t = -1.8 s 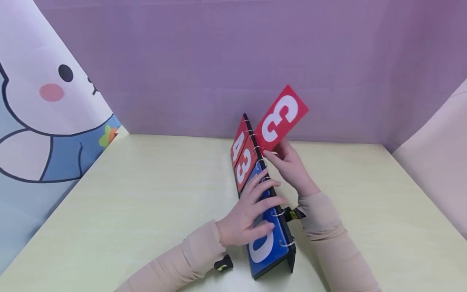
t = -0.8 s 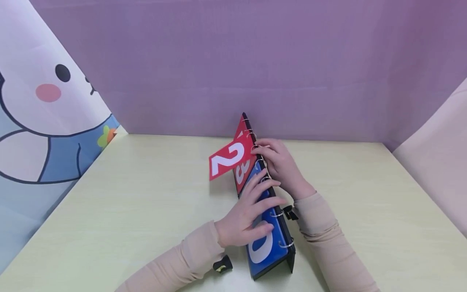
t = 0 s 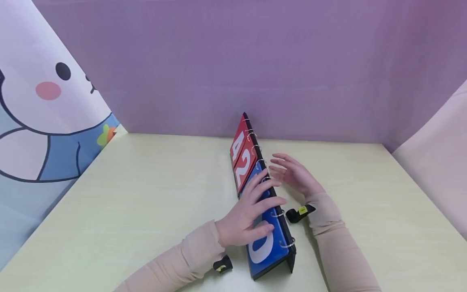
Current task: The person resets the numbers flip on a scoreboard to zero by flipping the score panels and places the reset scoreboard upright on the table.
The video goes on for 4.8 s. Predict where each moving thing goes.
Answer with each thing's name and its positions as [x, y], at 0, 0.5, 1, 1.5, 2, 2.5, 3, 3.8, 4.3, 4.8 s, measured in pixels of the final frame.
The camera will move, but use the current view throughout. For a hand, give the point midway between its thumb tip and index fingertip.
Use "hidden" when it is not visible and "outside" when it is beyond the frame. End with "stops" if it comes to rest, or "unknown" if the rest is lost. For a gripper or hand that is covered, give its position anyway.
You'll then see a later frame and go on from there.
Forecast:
red 2/1 score card: hidden hidden hidden [271, 157] [269, 168] [270, 168] [279, 158] [288, 139] [289, 132] [284, 119]
right hand: [274, 158] [271, 163] [275, 160] [281, 161] [271, 168] [270, 165] [285, 155] [308, 129] [276, 140] [265, 136]

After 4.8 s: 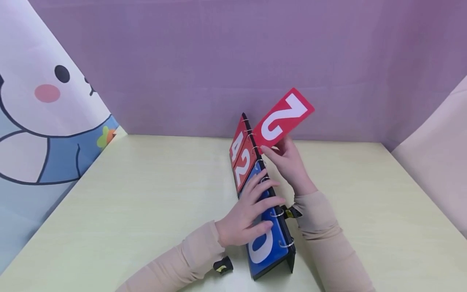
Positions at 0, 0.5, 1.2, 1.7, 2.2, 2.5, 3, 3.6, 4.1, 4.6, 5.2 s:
red 2/1 score card: [283, 119] [248, 130] [241, 167] stops
red 1/0 score card: hidden hidden hidden hidden hidden hidden hidden hidden [267, 159] [272, 157] [276, 154]
right hand: [264, 136] [254, 145] [251, 152] [272, 143] [278, 154] [277, 154] [273, 156] [271, 158] [278, 158] [278, 160] [286, 153]

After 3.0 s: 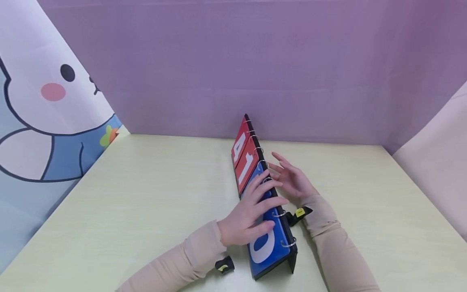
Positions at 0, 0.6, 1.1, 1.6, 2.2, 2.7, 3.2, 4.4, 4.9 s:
red 1/0 score card: hidden hidden [269, 160] [273, 158] [277, 155] [283, 143] [286, 127] [270, 116] [238, 126]
right hand: [275, 157] [273, 159] [280, 159] [280, 161] [288, 154] [311, 134] [294, 125] [262, 140] [253, 148]

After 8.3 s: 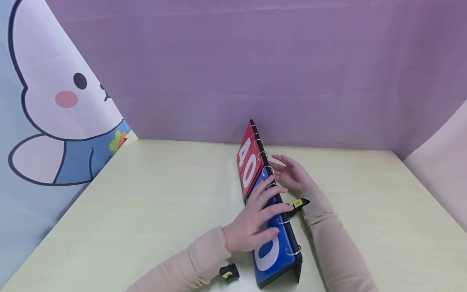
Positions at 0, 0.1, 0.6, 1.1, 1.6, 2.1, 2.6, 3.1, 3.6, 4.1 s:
red 4/3 score card: hidden hidden [271, 144] [272, 148] [275, 147] [275, 145] [280, 137] [283, 123] [274, 110] [257, 106]
right hand: [275, 155] [274, 156] [282, 157] [281, 157] [286, 151] [289, 147] [295, 139] [301, 118] [285, 101] [264, 97]

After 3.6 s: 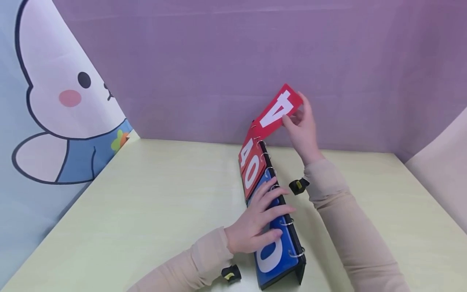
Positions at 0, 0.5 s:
red 4/3 score card: [277, 111] [260, 107]
right hand: [288, 102] [267, 99]

